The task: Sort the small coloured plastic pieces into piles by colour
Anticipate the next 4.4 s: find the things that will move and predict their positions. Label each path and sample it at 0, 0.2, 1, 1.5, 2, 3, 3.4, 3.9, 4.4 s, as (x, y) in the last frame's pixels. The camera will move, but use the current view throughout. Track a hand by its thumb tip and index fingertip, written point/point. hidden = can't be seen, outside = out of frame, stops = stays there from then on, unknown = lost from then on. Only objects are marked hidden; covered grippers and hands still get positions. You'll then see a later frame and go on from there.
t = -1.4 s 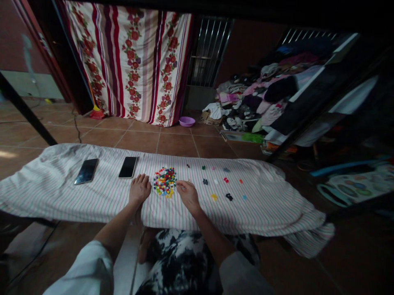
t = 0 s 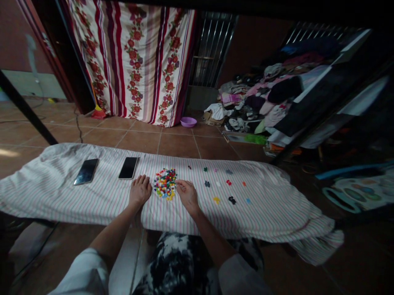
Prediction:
small dark brown plastic piece: (175, 184) (175, 182) (185, 184) (184, 184) (189, 189) (186, 190) (183, 183) (192, 178) (194, 181)
right hand: (177, 186)/(174, 183) (177, 186)/(173, 183) (187, 187)/(183, 184) (184, 187)/(182, 184) (189, 193)/(187, 190) (187, 192)/(184, 190) (184, 186)/(181, 184) (194, 181)/(192, 178) (194, 183)/(192, 180)

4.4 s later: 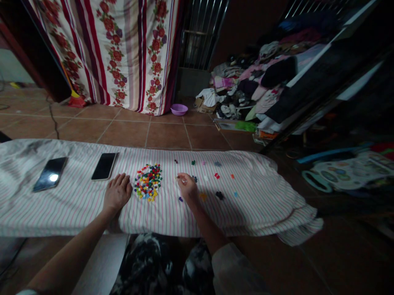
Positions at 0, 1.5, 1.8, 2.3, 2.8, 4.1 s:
small dark brown plastic piece: (178, 177) (176, 160) stops
right hand: (179, 179)/(177, 176) (179, 162)/(175, 160) (180, 162)/(175, 159) (162, 167)/(157, 166) (156, 173)/(149, 170) (153, 175)/(148, 173)

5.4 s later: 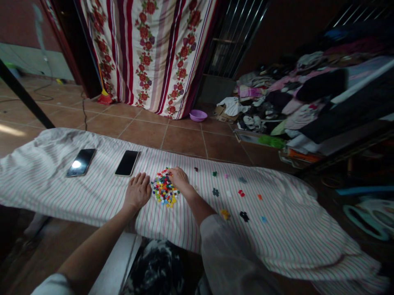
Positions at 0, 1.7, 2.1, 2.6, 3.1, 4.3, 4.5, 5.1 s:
small dark brown plastic piece: (168, 173) (192, 173) (198, 171) stops
right hand: (170, 176)/(168, 174) (194, 175)/(192, 173) (198, 172)/(197, 170) (199, 174)/(197, 169) (198, 174)/(197, 167) (199, 177)/(197, 168) (199, 179)/(198, 166) (197, 177)/(199, 165)

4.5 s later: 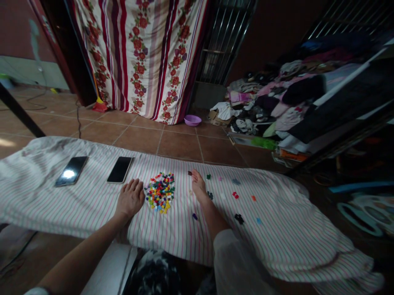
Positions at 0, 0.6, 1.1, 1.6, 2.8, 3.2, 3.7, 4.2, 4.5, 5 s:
small dark brown plastic piece: hidden hidden hidden hidden (174, 178) (177, 175) (179, 173) (192, 172) stops
right hand: (193, 182)/(192, 170) (191, 180)/(193, 169) (183, 177)/(179, 175) (175, 179)/(170, 178) (176, 180)/(174, 180) (178, 177)/(175, 176) (179, 174)/(176, 175) (194, 174)/(191, 172) stops

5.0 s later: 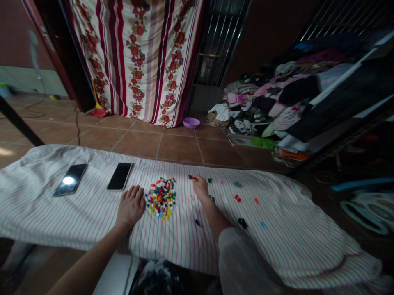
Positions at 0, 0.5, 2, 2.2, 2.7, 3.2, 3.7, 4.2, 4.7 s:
small dark brown plastic piece: hidden hidden hidden hidden hidden (166, 186) (170, 183) (175, 185) (188, 181)
right hand: (195, 181)/(191, 177) (195, 181)/(191, 176) (195, 184)/(192, 174) (193, 180)/(189, 174) (172, 189)/(166, 190) (169, 188)/(166, 190) (172, 186)/(168, 185) (177, 188)/(174, 186) (188, 184)/(185, 183)

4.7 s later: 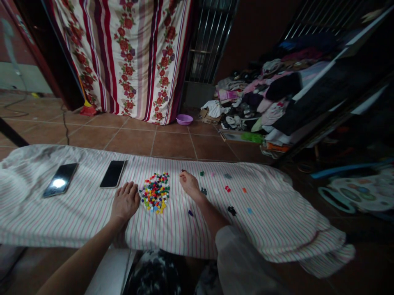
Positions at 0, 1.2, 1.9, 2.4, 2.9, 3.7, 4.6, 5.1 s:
small dark brown plastic piece: hidden hidden hidden hidden (160, 179) (171, 176) (183, 174) (186, 171)
right hand: (181, 179)/(178, 177) (188, 172)/(182, 169) (181, 174)/(177, 170) (162, 181)/(157, 182) (161, 180)/(159, 181) (175, 179)/(170, 178) (185, 175)/(182, 173) (189, 171)/(185, 169)

